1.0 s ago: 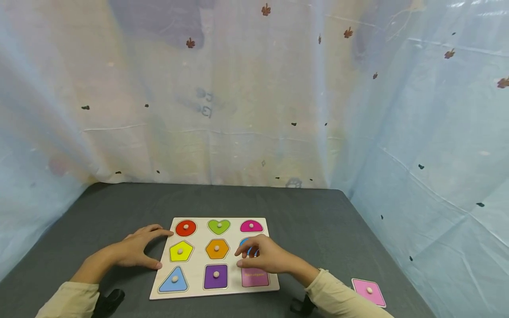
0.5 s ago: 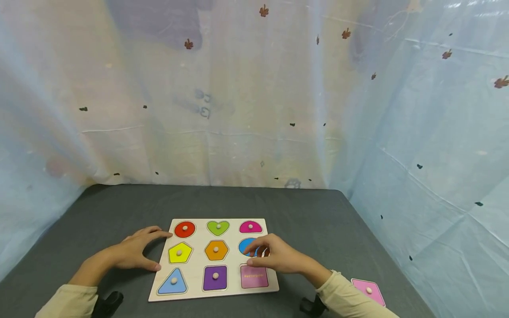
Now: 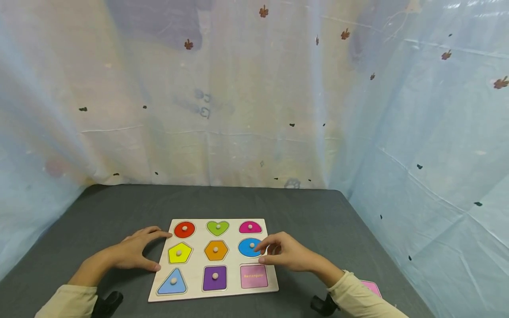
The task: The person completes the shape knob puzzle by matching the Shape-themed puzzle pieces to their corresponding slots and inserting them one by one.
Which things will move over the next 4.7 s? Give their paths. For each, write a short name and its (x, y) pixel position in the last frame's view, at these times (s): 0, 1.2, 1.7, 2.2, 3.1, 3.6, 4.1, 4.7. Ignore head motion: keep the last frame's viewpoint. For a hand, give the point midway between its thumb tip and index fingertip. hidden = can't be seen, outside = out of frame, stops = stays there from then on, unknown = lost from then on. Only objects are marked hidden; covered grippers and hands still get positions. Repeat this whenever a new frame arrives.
right hand: (253, 258) (295, 248) (312, 248) (332, 253) (352, 265) (364, 277) (373, 287) (370, 294)

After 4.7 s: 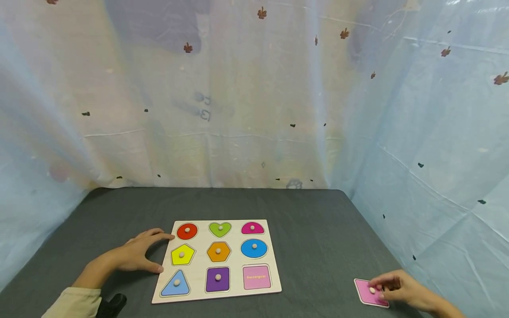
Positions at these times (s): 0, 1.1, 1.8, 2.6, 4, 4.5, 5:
pink rectangle knob puzzle piece: (371, 292) (371, 290) (351, 275) (331, 266) (296, 258) (286, 256) (278, 257)
right hand: (374, 293) (370, 291) (350, 275) (329, 265) (293, 256) (283, 255) (275, 257)

